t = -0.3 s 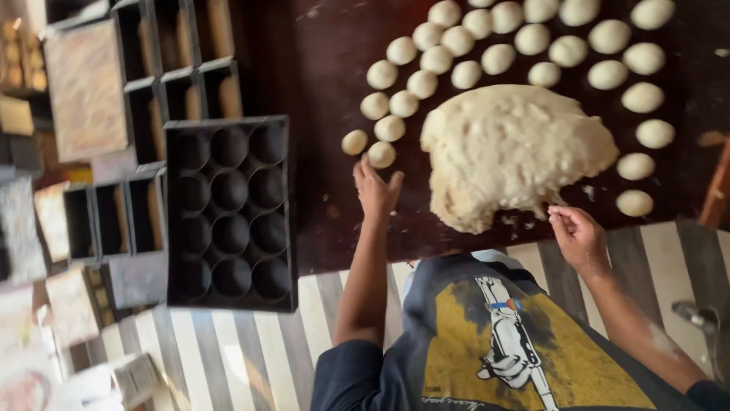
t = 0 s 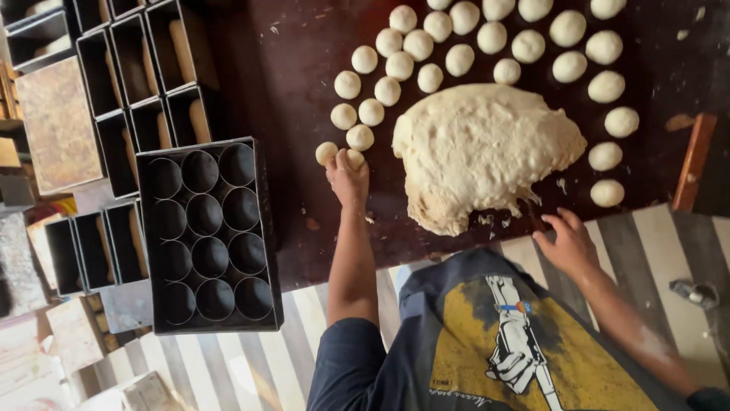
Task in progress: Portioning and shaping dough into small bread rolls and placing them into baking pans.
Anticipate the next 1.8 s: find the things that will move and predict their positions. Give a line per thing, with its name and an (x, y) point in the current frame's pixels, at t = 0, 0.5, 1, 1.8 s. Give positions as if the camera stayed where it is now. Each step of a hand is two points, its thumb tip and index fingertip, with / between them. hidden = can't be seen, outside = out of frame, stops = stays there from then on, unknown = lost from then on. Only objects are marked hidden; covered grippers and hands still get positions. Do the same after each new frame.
small round dough ball: (354, 160) (285, 175) (241, 183) (241, 183)
small round dough ball: (326, 153) (326, 153) (326, 153) (286, 141)
left hand: (363, 162)/(343, 148) (290, 180)/(269, 161) (250, 194)/(219, 179) (290, 144)/(270, 132)
right hand: (535, 233)/(545, 214) (523, 229)/(548, 198) (509, 235)/(555, 185) (511, 239)/(558, 185)

